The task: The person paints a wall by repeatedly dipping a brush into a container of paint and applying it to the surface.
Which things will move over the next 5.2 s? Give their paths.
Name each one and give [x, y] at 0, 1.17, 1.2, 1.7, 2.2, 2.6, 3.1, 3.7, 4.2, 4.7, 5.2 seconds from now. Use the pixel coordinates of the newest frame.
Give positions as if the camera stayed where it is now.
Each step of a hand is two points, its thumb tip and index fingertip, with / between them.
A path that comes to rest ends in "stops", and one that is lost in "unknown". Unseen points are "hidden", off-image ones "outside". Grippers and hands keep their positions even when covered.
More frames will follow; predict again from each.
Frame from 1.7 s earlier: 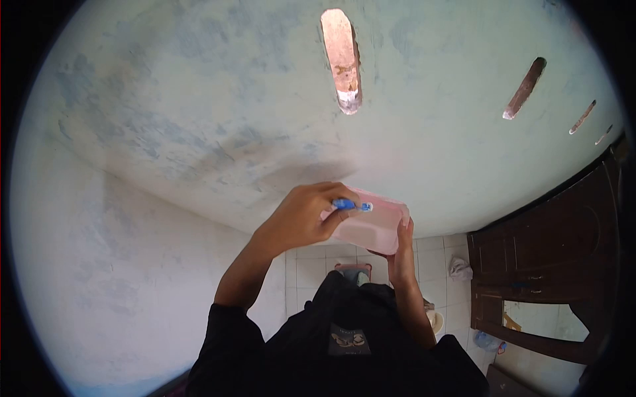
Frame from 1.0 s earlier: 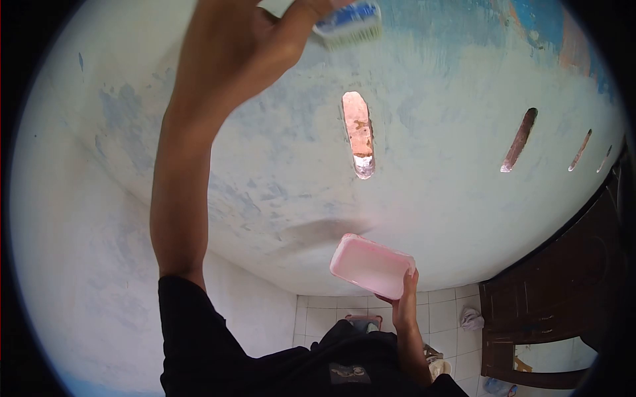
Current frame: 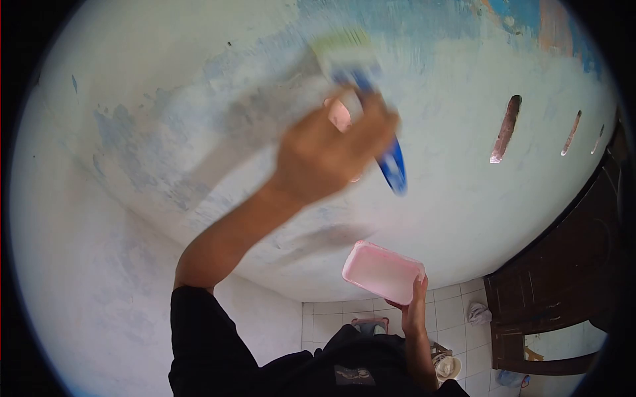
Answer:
blue-handled paintbrush: [368, 104] [330, 84] [330, 82] [385, 131] [387, 205] [375, 251] [356, 268] [360, 271] [369, 271] [372, 251] [373, 142]
pink plastic paint container: [384, 273] [390, 274] [389, 274] [393, 276] [399, 278] [392, 277] [375, 277] [370, 277] [384, 266] [394, 260] [396, 271]
left hand: [369, 123]/[380, 120] [343, 100]/[351, 87] [342, 85]/[348, 73] [384, 136]/[394, 134] [387, 224]/[394, 221] [372, 256]/[376, 249] [358, 269]/[358, 265] [356, 276]/[360, 270] [368, 282]/[373, 273] [363, 263]/[377, 256] [367, 137]/[384, 134]
right hand: [420, 276]/[416, 266] [426, 277]/[421, 268] [425, 277]/[421, 268] [430, 280]/[425, 271] [435, 281]/[430, 272] [427, 278]/[421, 269] [409, 275]/[404, 266] [405, 274]/[400, 265] [418, 269]/[411, 260] [429, 265]/[422, 255] [432, 279]/[426, 270]

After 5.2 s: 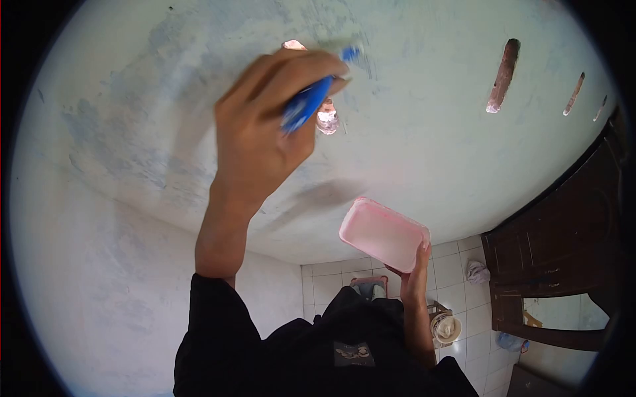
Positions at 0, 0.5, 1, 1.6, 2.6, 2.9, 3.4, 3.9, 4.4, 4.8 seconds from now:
blue-handled paintbrush: [326, 79] [365, 199] [340, 171] [313, 176] [343, 206] [321, 184] [331, 174] [354, 162] [384, 183] [315, 13]
pink plastic paint container: [385, 234] [429, 241] [424, 239] [412, 240] stops
left hand: [317, 74]/[339, 67] [362, 217]/[374, 213] [342, 184]/[354, 182] [321, 188]/[328, 183] [341, 216]/[348, 209] [325, 202]/[336, 198] [336, 193]/[346, 186] [359, 184]/[369, 172] [376, 192]/[393, 190] [326, 36]/[350, 22]
right hand: [425, 242]/[418, 232] [464, 257]/[455, 245] [458, 254]/[451, 243] [448, 248]/[442, 241] stops

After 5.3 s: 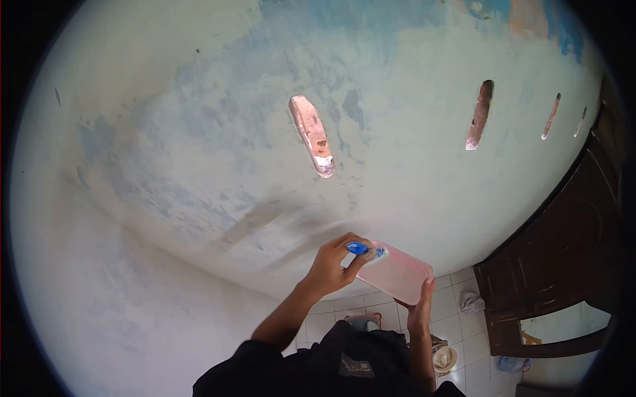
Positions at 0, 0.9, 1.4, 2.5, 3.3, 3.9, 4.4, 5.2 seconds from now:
blue-handled paintbrush: [368, 250] [298, 260] [292, 262] [366, 203] [398, 163] [398, 39] [399, 232] [384, 230]
pink plastic paint container: [394, 273] [321, 274] [312, 270] [371, 253] [392, 265] [396, 274] [401, 276] [395, 278]
left hand: [370, 253]/[370, 249] [304, 263]/[300, 260] [295, 267]/[292, 260] [366, 210]/[366, 204] [401, 182]/[412, 179] [387, 45]/[408, 37] [392, 240]/[404, 236] [376, 239]/[389, 234]
right hand: [429, 279]/[425, 270] [351, 263]/[346, 255] [340, 256]/[338, 251] [408, 255]/[404, 247] [428, 273]/[425, 263] [431, 284]/[427, 273] stops

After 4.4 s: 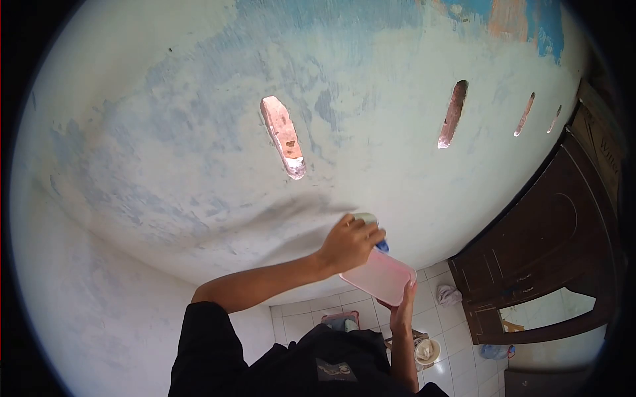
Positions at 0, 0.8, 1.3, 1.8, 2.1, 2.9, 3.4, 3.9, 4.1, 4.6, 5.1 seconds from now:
blue-handled paintbrush: [374, 232] [359, 231] [344, 141] [348, 185] [353, 207] [349, 252] [342, 191] [352, 187] [338, 66] [381, 203] [393, 121]
left hand: [367, 240]/[379, 235] [351, 239]/[364, 234] [354, 165]/[361, 158] [351, 195]/[361, 189] [351, 227]/[365, 224] [348, 261]/[359, 255] [348, 217]/[360, 209] [349, 192]/[362, 185] [341, 79]/[364, 65] [380, 211]/[391, 208] [394, 145]/[413, 140]

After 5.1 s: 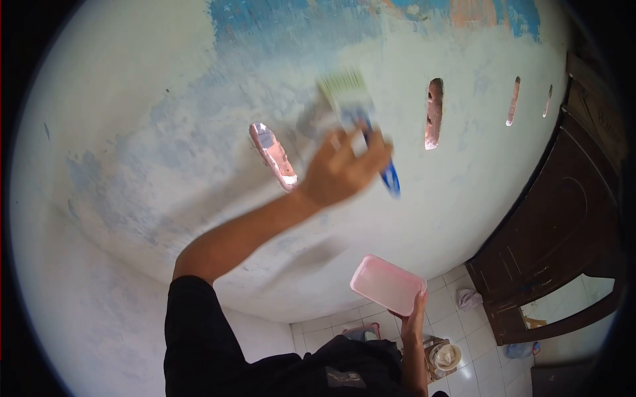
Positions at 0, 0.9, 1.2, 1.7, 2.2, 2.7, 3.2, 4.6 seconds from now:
blue-handled paintbrush: [364, 129] [390, 223] [386, 121] [382, 226] [307, 270] [264, 276] [255, 279] [269, 276]
pink plastic paint container: [388, 285] [386, 287] [387, 286] [385, 290] [350, 289] [297, 289] [282, 288] [270, 285]
left hand: [369, 151]/[385, 144] [385, 227]/[396, 225] [376, 133]/[401, 118] [380, 242]/[390, 237] [309, 271]/[309, 268] [268, 275]/[266, 275] [259, 278]/[257, 277] [270, 290]/[273, 277]
right hand: [422, 291]/[417, 282] [421, 291]/[415, 283] [421, 291]/[416, 282] [420, 292]/[415, 283] [380, 283]/[379, 275] [321, 272]/[318, 268] [301, 269]/[301, 265] [292, 263]/[291, 259]

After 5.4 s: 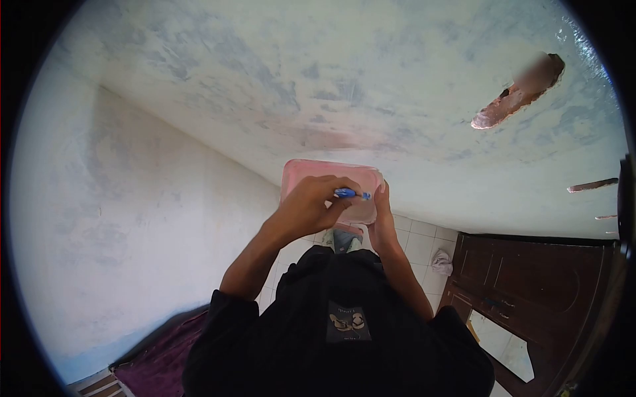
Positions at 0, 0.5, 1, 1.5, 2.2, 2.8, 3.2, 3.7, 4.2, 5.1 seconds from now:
blue-handled paintbrush: [355, 195] [352, 192] [352, 200] [343, 205] [313, 183] [306, 183] [305, 189] [309, 186] [306, 200] [286, 209]
pink plastic paint container: [332, 193] [332, 195] [336, 193] [336, 193] [338, 192] [334, 197] [334, 195] [328, 199] [321, 203] [318, 195]
left hand: [351, 202]/[357, 194] [354, 201]/[354, 193] [358, 208]/[360, 201] [346, 210]/[347, 203] [311, 188]/[316, 182] [304, 188]/[310, 183] [304, 196]/[309, 188] [310, 190]/[311, 183] [307, 205]/[310, 198] [289, 211]/[291, 206]
right hand: [383, 184]/[372, 172] [383, 187]/[371, 175] [387, 187]/[376, 174] [388, 187]/[378, 174] [390, 186]/[374, 177] [390, 190]/[364, 182] [387, 190]/[369, 180] [380, 191]/[364, 177] [375, 192]/[361, 176] [371, 192]/[363, 174]

